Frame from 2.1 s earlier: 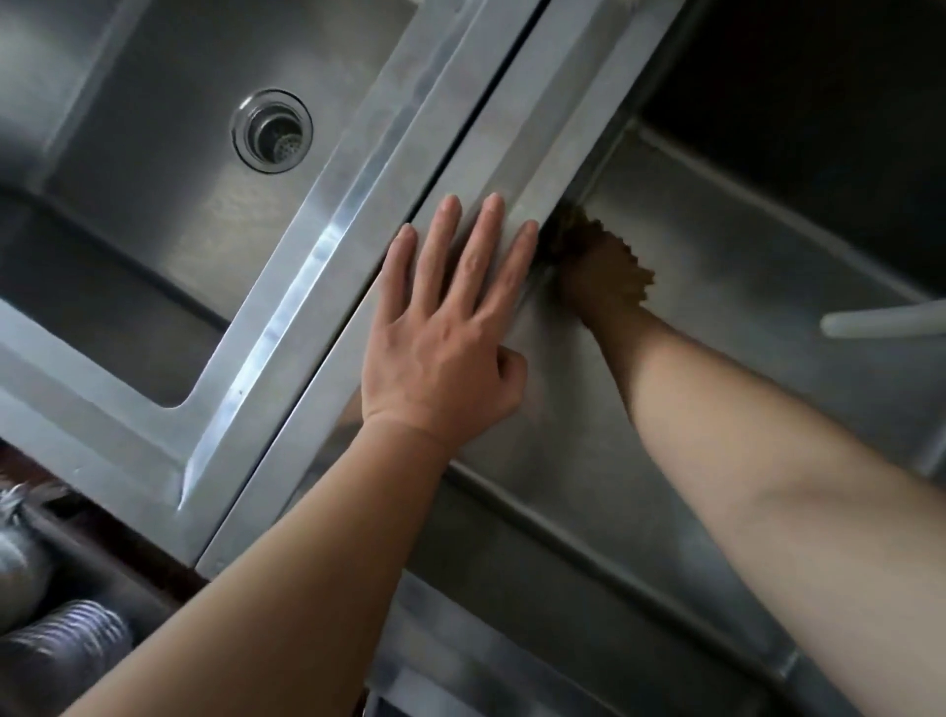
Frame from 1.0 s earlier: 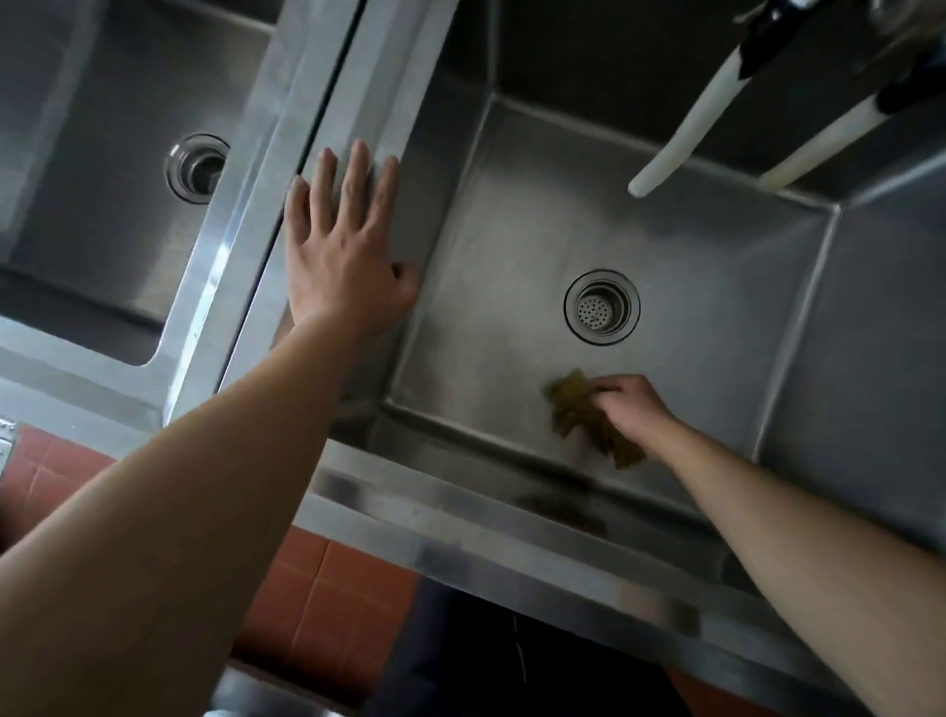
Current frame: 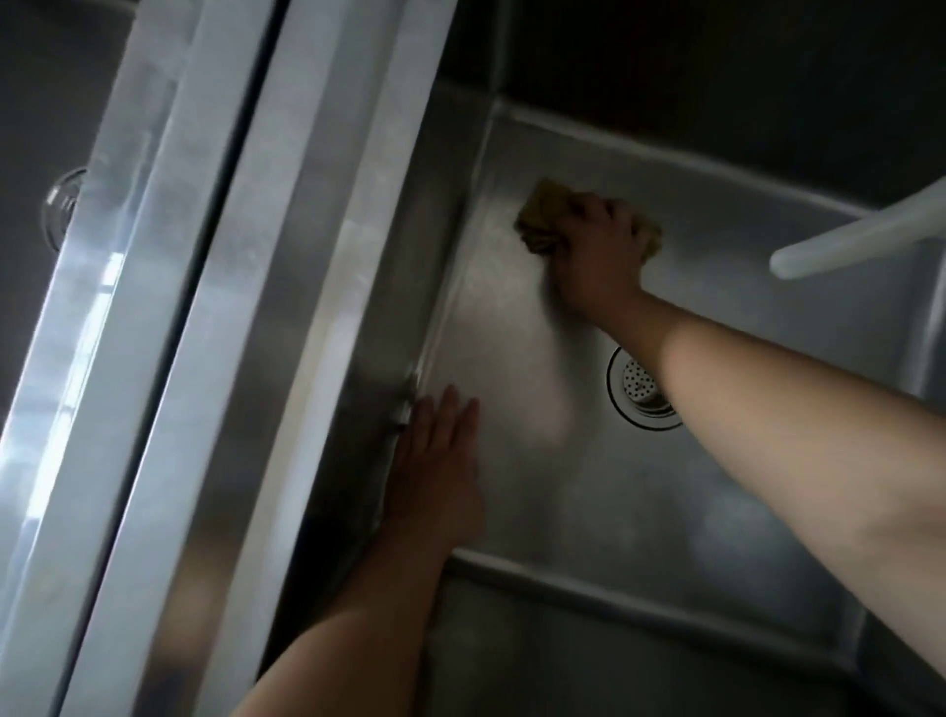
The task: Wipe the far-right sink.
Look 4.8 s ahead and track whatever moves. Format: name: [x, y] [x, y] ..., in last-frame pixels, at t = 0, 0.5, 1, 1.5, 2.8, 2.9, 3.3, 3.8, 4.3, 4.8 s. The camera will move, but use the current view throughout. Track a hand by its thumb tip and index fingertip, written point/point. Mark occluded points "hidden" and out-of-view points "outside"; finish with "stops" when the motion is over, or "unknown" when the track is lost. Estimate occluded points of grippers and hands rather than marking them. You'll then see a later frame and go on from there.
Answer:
yellow rag: [569, 217] [541, 468] [610, 539] [688, 171] [827, 245] [814, 179] [720, 276] [681, 468] [633, 542] [762, 604]
left hand: [473, 464]/[475, 391] [468, 469]/[473, 394] [494, 449]/[495, 375] [526, 441]/[519, 362] [589, 459]/[547, 350] [588, 458]/[547, 350] [591, 458]/[546, 352] [594, 463]/[549, 355] [587, 464]/[550, 355] [740, 618]/[782, 499]
right hand: [563, 248]/[549, 216] [537, 506]/[511, 484] [594, 513]/[557, 502] [701, 182]/[704, 171] [838, 235]/[813, 218] [840, 205]/[812, 191] [715, 306]/[698, 283] [680, 497]/[657, 473] [639, 564]/[616, 544] [771, 573]/[733, 549]

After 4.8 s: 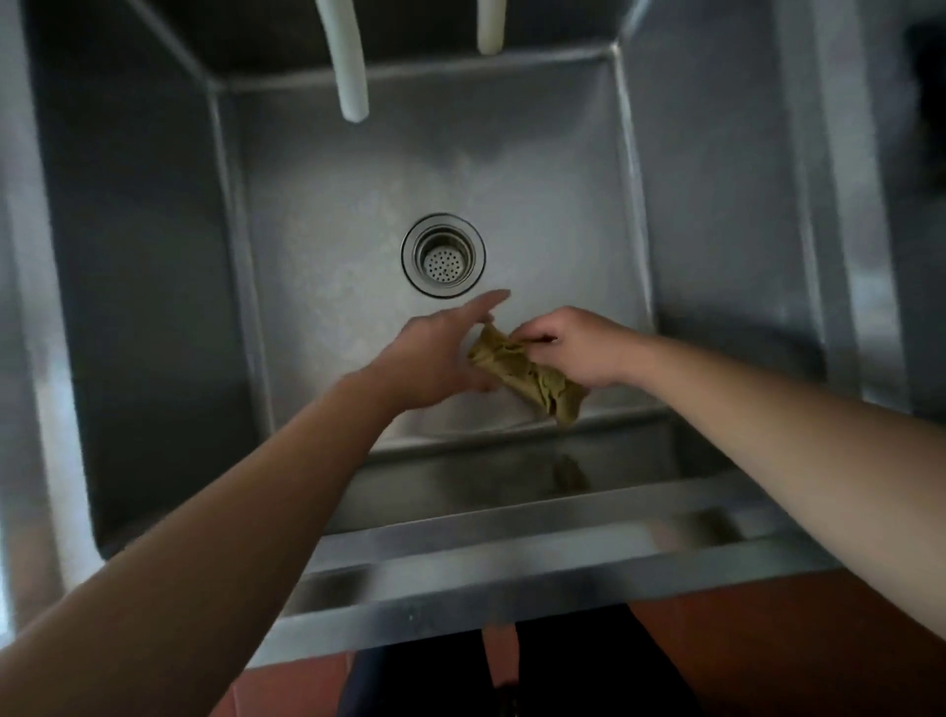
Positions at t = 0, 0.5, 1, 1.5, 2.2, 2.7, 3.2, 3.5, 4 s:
yellow rag: [526, 373] [627, 358] [639, 375] [497, 97] [512, 152] [540, 359] [546, 411] [561, 402] [543, 31]
left hand: [501, 385]/[503, 291] [588, 398]/[581, 348] [645, 371]/[626, 348] [473, 120]/[483, 102] [547, 209]/[528, 156] [566, 420]/[557, 367] [542, 387]/[547, 373] [532, 388]/[540, 385] [551, 93]/[551, 34]
right hand: [519, 347]/[498, 345] [669, 359]/[649, 359] [653, 340]/[636, 311] [595, 265]/[601, 209] [630, 214]/[622, 157] [756, 201]/[759, 120] [761, 196]/[765, 142] [759, 196]/[764, 156] [762, 189]/[764, 166]

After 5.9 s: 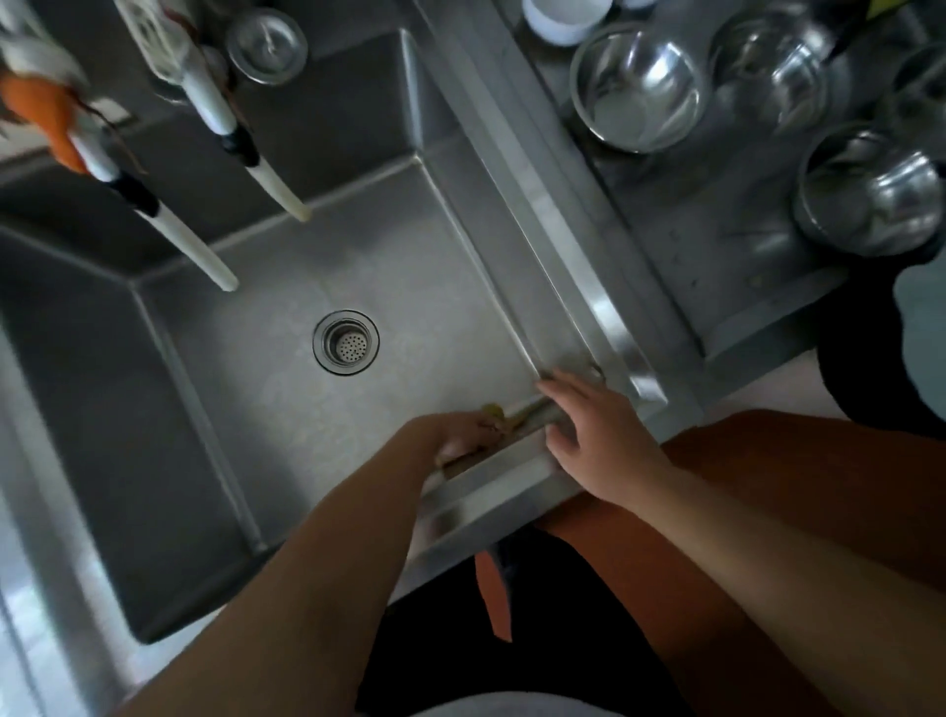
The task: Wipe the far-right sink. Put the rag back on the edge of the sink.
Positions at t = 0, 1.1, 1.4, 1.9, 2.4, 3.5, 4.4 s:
yellow rag: [488, 426] outside outside outside hidden hidden hidden
left hand: [499, 439]/[504, 435] outside outside outside unknown
right hand: [546, 426]/[538, 383] outside unknown

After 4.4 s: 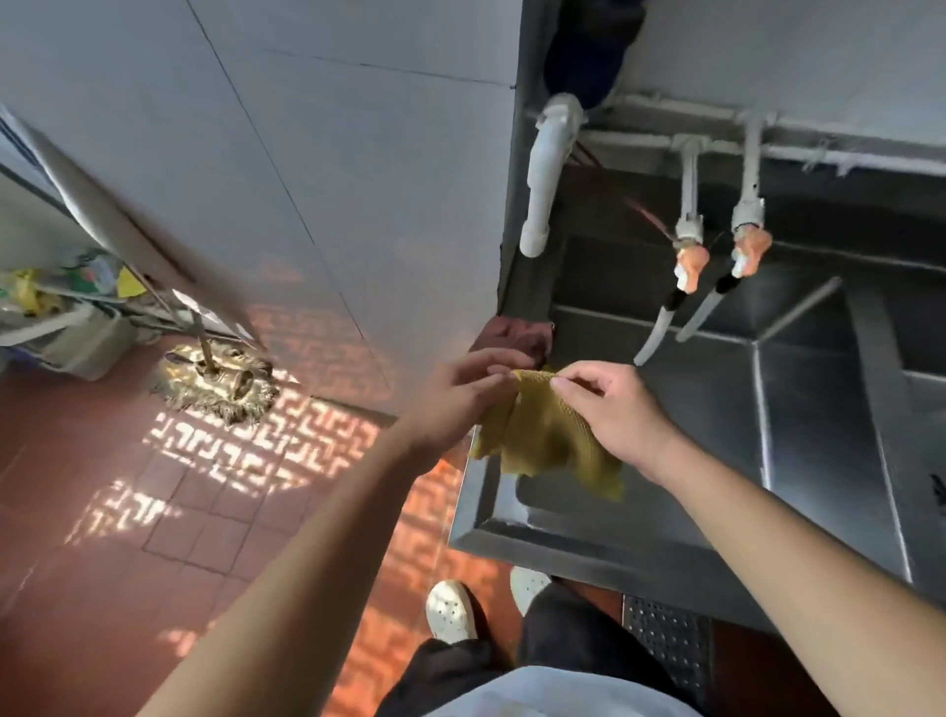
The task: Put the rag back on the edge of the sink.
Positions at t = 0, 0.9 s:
yellow rag: [544, 429] [513, 364]
left hand: [516, 380]/[532, 371] [478, 334]/[480, 316]
right hand: [553, 377]/[543, 392] [544, 348]/[540, 345]

